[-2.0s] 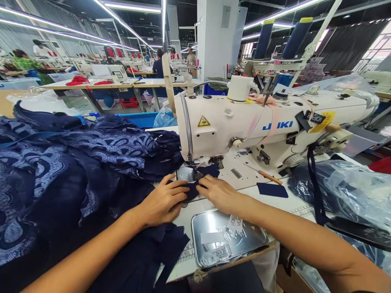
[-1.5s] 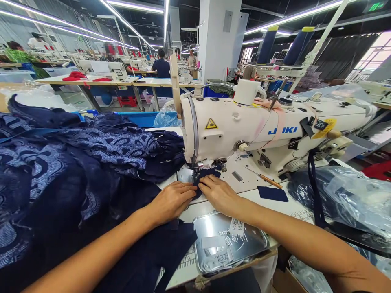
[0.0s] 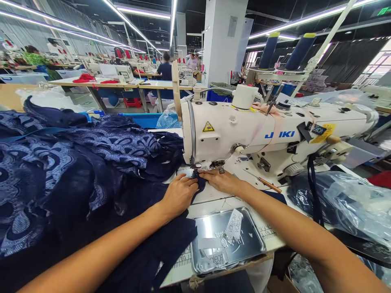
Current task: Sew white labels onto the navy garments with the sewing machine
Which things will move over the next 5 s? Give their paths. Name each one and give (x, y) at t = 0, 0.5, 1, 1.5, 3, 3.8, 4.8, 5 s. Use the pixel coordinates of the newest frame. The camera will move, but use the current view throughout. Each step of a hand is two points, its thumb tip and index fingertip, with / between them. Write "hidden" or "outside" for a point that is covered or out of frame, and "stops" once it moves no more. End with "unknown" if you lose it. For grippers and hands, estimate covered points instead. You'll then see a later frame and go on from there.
navy garment: (200, 182) (197, 178) (183, 174) (190, 173) (190, 172) (181, 163) (196, 176) (197, 176)
left hand: (198, 188)/(198, 189) (200, 192)/(200, 185) (169, 175)/(177, 173) (191, 181)/(193, 182) (184, 183)/(195, 180) (187, 178)/(187, 171) (187, 174)/(189, 173) (187, 172)/(189, 171)
right hand: (208, 178)/(198, 177) (207, 177)/(198, 174) (198, 194)/(197, 184) (202, 187)/(195, 181) (200, 190)/(197, 179) (200, 192)/(203, 177) (209, 185)/(207, 187) (207, 185)/(205, 185)

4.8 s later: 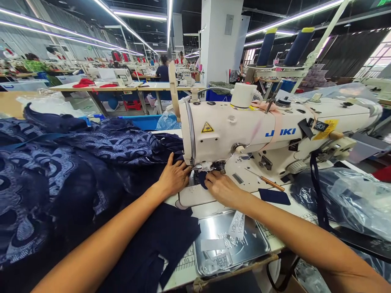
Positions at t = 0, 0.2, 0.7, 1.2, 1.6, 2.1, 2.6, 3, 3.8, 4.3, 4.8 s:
navy garment: (197, 177) (198, 177) (203, 175) (204, 175) (210, 171) stops
navy garment: (168, 236) (168, 236) (168, 236) (167, 240) (164, 234) (202, 197) (191, 193) (191, 198) (178, 202) (177, 202) (177, 208)
white label: (213, 244) (213, 244) (213, 244) (213, 244) (213, 244) (213, 244) (213, 244) (214, 242) (209, 199) (205, 199) (182, 196)
left hand: (188, 175)/(190, 174) (188, 173)/(190, 172) (180, 181)/(182, 184) (163, 220)/(167, 223) (163, 211)/(162, 217) (196, 182)/(199, 183) (193, 189)/(191, 189) (192, 189)/(190, 190) (189, 189)/(187, 194) (187, 188)/(186, 192) (189, 192)/(186, 199)
right hand: (211, 186)/(208, 188) (209, 185)/(207, 186) (214, 174)/(211, 174) (211, 181)/(211, 174) (208, 198)/(205, 193) (171, 292)/(169, 254) (246, 209)/(246, 215) (221, 243)/(217, 242) (216, 204)/(211, 203) (204, 203)/(202, 208) (187, 188)/(188, 192)

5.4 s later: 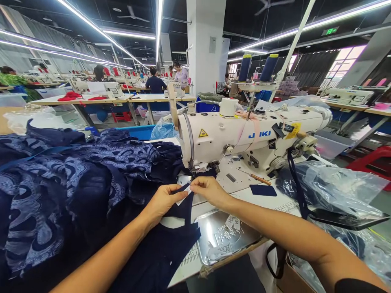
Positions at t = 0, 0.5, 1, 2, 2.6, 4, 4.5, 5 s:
navy garment: (180, 208) (187, 197) (193, 189) (191, 192) (195, 191) (194, 192) (195, 193) (196, 186)
right hand: (189, 188)/(191, 190) (222, 174)/(219, 168) (223, 147)/(216, 141) (203, 188)/(204, 189) (198, 186)/(199, 192) (205, 190)/(200, 189) (205, 191)/(199, 190) (205, 184)/(197, 183)

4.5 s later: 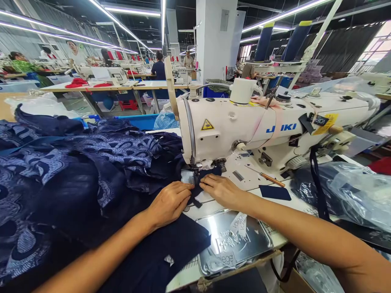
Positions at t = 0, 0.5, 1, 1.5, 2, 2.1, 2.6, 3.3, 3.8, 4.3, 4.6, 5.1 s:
navy garment: (195, 191) (198, 183) (199, 182) (200, 179) (196, 177) (193, 177) (193, 174) (196, 176) (196, 177) (197, 176) (196, 175) (192, 170)
left hand: (189, 196)/(195, 196) (194, 190)/(198, 196) (194, 188)/(198, 194) (195, 185)/(198, 191) (200, 187)/(194, 185) (194, 187)/(189, 182) (189, 183)/(193, 177) (197, 184)/(197, 186) (189, 186)/(197, 185) (187, 184)/(198, 184) (185, 180)/(197, 180) (188, 177)/(188, 180)
right hand: (207, 190)/(201, 188) (208, 182)/(199, 180) (209, 180)/(199, 177) (208, 176)/(198, 174) (207, 179)/(200, 175) (206, 184)/(201, 178) (203, 186)/(197, 180) (206, 184)/(200, 186) (206, 186)/(200, 185) (206, 185)/(200, 183) (204, 188)/(199, 179) (203, 180)/(200, 170)

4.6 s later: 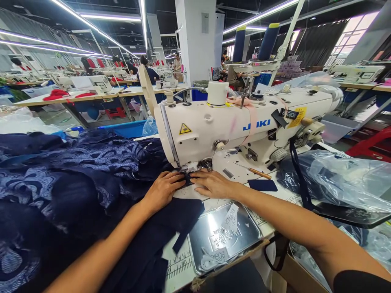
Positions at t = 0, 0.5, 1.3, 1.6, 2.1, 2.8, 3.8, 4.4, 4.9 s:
navy garment: (186, 178) (182, 174) (190, 179) (192, 180) (189, 180) (197, 175) (200, 172) stops
navy garment: hidden hidden (168, 222) (168, 222) (168, 222) (183, 211) (202, 206) (190, 209) (168, 231)
white label: hidden hidden hidden hidden hidden hidden hidden (218, 241) (193, 197)
left hand: (176, 185)/(187, 183) (178, 181)/(179, 184) (187, 189)/(182, 177) (187, 189)/(183, 175) (189, 187)/(182, 175) (188, 199)/(180, 194) (193, 190)/(188, 186) (190, 190)/(190, 190) (193, 193)/(192, 198)
right hand: (195, 190)/(190, 182) (194, 182)/(190, 173) (204, 184)/(200, 186) (203, 186)/(199, 187) (199, 185)/(197, 185) (204, 176)/(200, 173) (237, 245)/(233, 242) (226, 248)/(229, 256) (205, 199)/(200, 201)

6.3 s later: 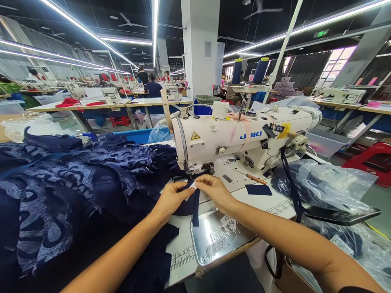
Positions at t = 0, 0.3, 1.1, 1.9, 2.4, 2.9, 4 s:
navy garment: (188, 204) (187, 204) (194, 189) stops
left hand: (198, 189)/(196, 192) (199, 192)/(196, 193) (194, 192)/(192, 197) (188, 198)/(186, 204) (190, 196)/(191, 197) (191, 196)/(191, 199) (193, 196)/(196, 201)
right hand: (195, 184)/(196, 184) (196, 188)/(196, 188) (221, 151)/(216, 148) (196, 193)/(198, 190) (198, 188)/(198, 192) (197, 189)/(196, 193) (204, 187)/(195, 186)

